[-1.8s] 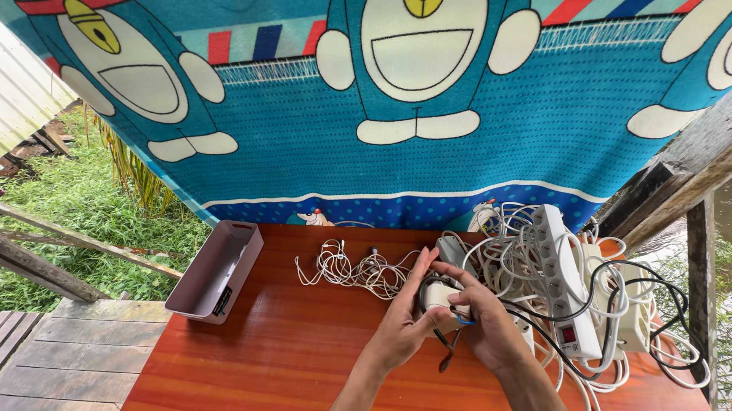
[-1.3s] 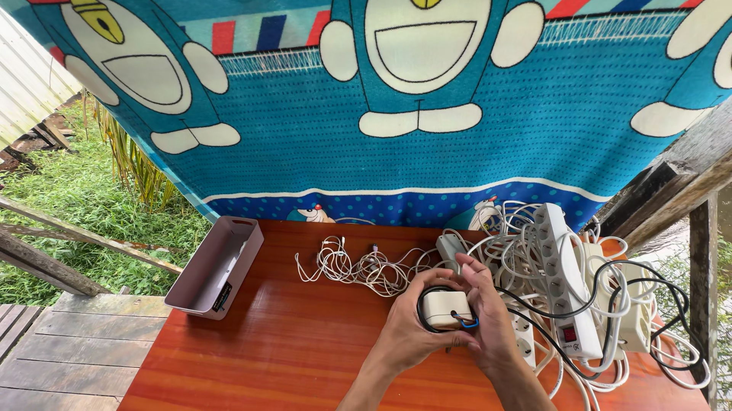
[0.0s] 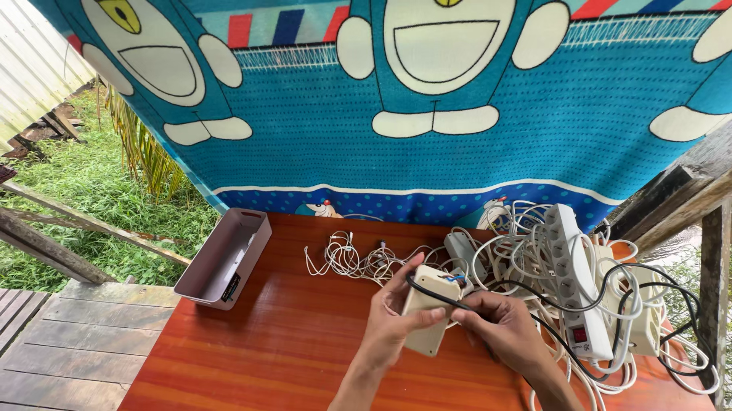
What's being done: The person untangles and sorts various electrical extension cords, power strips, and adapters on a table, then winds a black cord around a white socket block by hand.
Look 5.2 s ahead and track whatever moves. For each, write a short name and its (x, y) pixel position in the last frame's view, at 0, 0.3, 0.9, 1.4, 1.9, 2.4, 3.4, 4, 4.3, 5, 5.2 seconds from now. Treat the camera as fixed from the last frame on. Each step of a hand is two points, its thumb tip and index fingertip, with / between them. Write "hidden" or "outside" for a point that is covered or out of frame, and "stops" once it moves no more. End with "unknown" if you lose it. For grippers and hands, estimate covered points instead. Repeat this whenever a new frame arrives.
white socket block with black cord: (430, 311) (427, 314) (430, 316) (430, 305) (424, 330) (420, 347) (420, 324) (408, 342) (412, 323) (399, 309) (403, 306)
left hand: (439, 312)/(423, 255) (427, 305)/(415, 255) (417, 286)/(434, 262) (457, 342)/(427, 268) (416, 338)/(442, 292) (374, 337)/(461, 300) (431, 329)/(419, 266) (417, 380)/(410, 280) (419, 333)/(416, 283) (396, 296)/(390, 268) (385, 287)/(389, 265)
right hand: (460, 311)/(459, 318) (463, 310)/(456, 317) (467, 300)/(456, 281) (458, 317)/(451, 300) (436, 341)/(456, 277) (449, 344)/(444, 309) (433, 350)/(456, 304) (520, 270)/(523, 241) (436, 342)/(438, 295) (436, 331)/(442, 310) (423, 346)/(438, 314)

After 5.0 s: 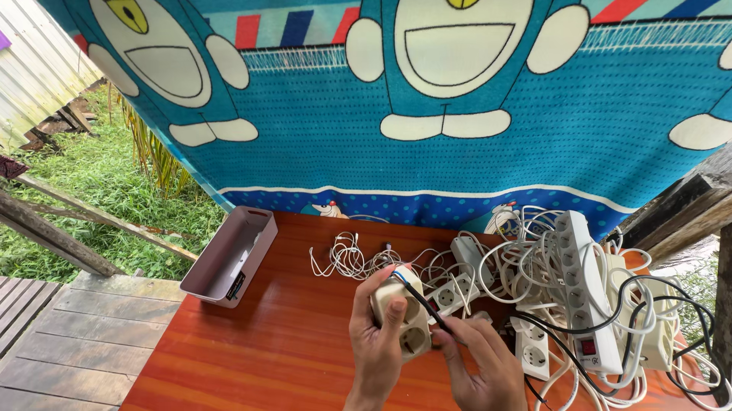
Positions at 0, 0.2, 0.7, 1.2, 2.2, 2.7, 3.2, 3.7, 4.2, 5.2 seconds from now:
white socket block with black cord: (401, 313) (406, 309) (393, 303) (407, 316) (355, 306) (369, 293) (390, 297) (424, 318) (436, 319) (443, 325)
left hand: (399, 300)/(393, 271) (388, 291)/(392, 269) (347, 270)/(368, 253) (367, 268)/(416, 258) (309, 248)/(339, 226) (346, 257)/(361, 252) (370, 270)/(368, 261) (431, 358)/(424, 274) (458, 347)/(437, 313) (469, 349)/(446, 319)
right hand: (439, 335)/(445, 315) (426, 351)/(441, 318) (411, 378)/(410, 352) (424, 385)/(428, 362) (435, 325)/(430, 313) (426, 340)/(428, 295) (405, 336)/(399, 304) (434, 339)/(427, 290) (444, 337)/(443, 293) (482, 312)/(478, 301)

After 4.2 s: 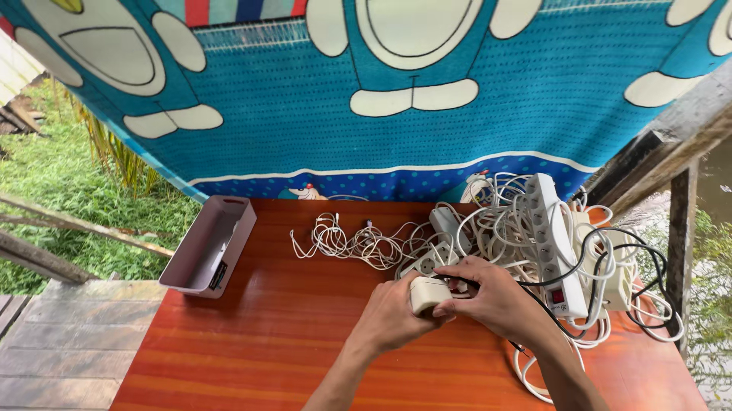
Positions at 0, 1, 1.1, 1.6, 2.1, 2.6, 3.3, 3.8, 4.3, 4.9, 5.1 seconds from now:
white socket block with black cord: (429, 296) (437, 300) (438, 294) (427, 272) (452, 289) (491, 334) (453, 300) (414, 290) (414, 299) stops
left hand: (453, 320)/(430, 290) (463, 321)/(439, 295) (468, 313)/(442, 289) (447, 283)/(419, 258) (454, 306)/(437, 273) (493, 355)/(478, 300) (481, 321)/(448, 284) (425, 297)/(407, 269) (428, 329)/(412, 261) (433, 292)/(423, 276) (422, 281)/(422, 282)
right hand: (438, 312)/(434, 270) (473, 284)/(468, 274) (472, 279)/(471, 270) (458, 313)/(456, 285) (460, 312)/(478, 300) (480, 302)/(482, 289) (470, 306)/(455, 279) (417, 304)/(422, 273) (413, 317)/(410, 282) (416, 313)/(418, 298) (416, 309)/(419, 287)

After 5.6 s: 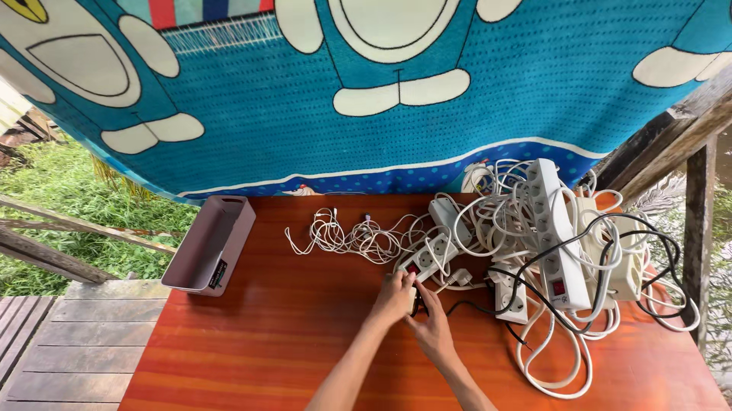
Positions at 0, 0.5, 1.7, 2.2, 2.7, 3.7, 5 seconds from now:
white socket block with black cord: (411, 300) (408, 304) (402, 293) (391, 297) (392, 296) (391, 294) (396, 297)
left hand: (411, 272)/(406, 274) (425, 286)/(418, 276) (404, 309)/(401, 271) (407, 311)/(395, 283) (404, 293)/(384, 275) (398, 291)/(388, 276) (400, 276)/(397, 283)
right hand: (403, 317)/(415, 276) (406, 314)/(407, 294) (409, 305)/(415, 270) (406, 293)/(401, 287) (418, 288)/(405, 275) (401, 309)/(406, 284) (401, 303)/(405, 287)

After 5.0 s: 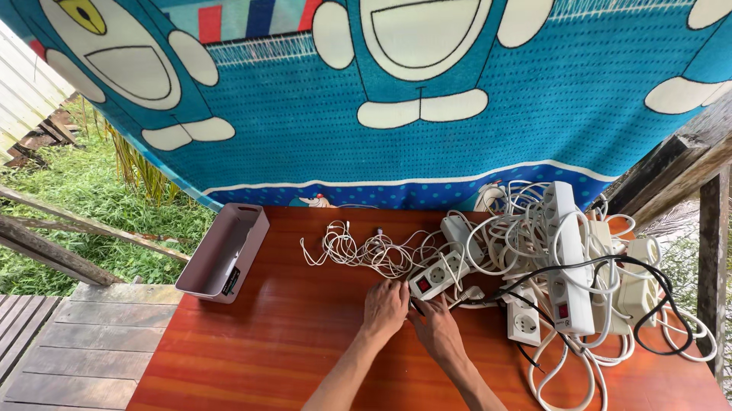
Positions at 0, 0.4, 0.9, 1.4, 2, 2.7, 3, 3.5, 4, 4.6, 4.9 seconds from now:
white socket block with black cord: (403, 305) (402, 307) (403, 303) (394, 301) (396, 307) (394, 319) (389, 308) (386, 293) (388, 307) stops
left hand: (408, 284)/(404, 291) (401, 283)/(396, 287) (410, 289)/(403, 291) (392, 282)/(387, 277) (400, 330)/(399, 284) (397, 340)/(396, 302) (396, 324)/(389, 296) (390, 301)/(380, 279) (388, 324)/(393, 285) (385, 317)/(384, 291) (398, 318)/(382, 289)
right hand: (407, 311)/(412, 294) (409, 310)/(411, 300) (409, 306)/(416, 295) (389, 323)/(396, 282) (404, 322)/(411, 305) (408, 323)/(401, 307) (405, 309)/(404, 296) (391, 298)/(387, 300) (400, 294)/(395, 294) (399, 299)/(402, 301) (400, 300)/(395, 298)

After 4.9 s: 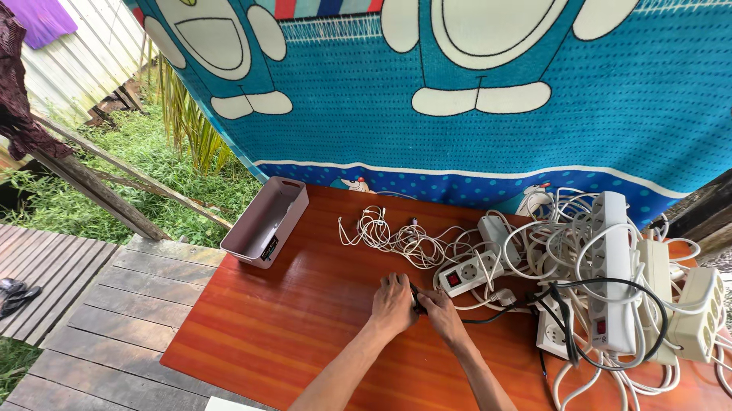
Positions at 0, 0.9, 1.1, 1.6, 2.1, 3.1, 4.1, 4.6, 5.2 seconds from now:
left hand: (415, 312)/(403, 282) (420, 308)/(405, 295) (419, 329)/(411, 280) (418, 311)/(408, 287) (423, 317)/(404, 279) (408, 332)/(411, 274) (415, 306)/(407, 272) (413, 317)/(414, 280) (399, 325)/(403, 282)
right hand: (420, 294)/(415, 292) (415, 293)/(412, 290) (416, 292)/(415, 289) (411, 291)/(413, 282) stops

